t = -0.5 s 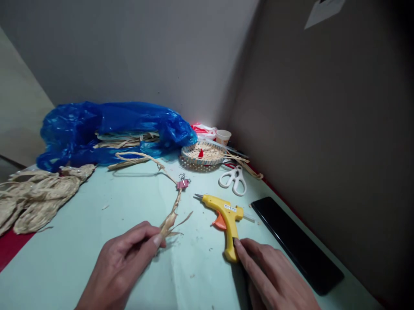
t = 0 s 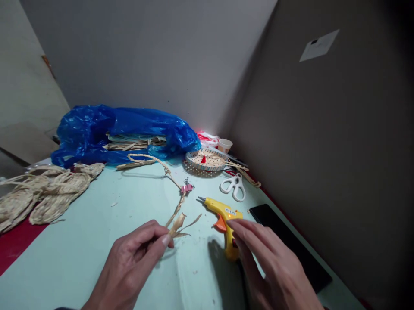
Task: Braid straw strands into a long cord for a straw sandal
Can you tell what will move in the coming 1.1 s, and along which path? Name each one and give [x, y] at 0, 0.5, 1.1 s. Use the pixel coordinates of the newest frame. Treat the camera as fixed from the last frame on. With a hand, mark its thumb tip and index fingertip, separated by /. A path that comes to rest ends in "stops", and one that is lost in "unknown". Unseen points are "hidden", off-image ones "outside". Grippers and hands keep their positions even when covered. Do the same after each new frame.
left hand: [173, 236]/[172, 253] [168, 233]/[172, 243] [176, 237]/[175, 249]
right hand: [245, 244]/[229, 223] [174, 240]/[164, 234] [182, 231]/[185, 240]

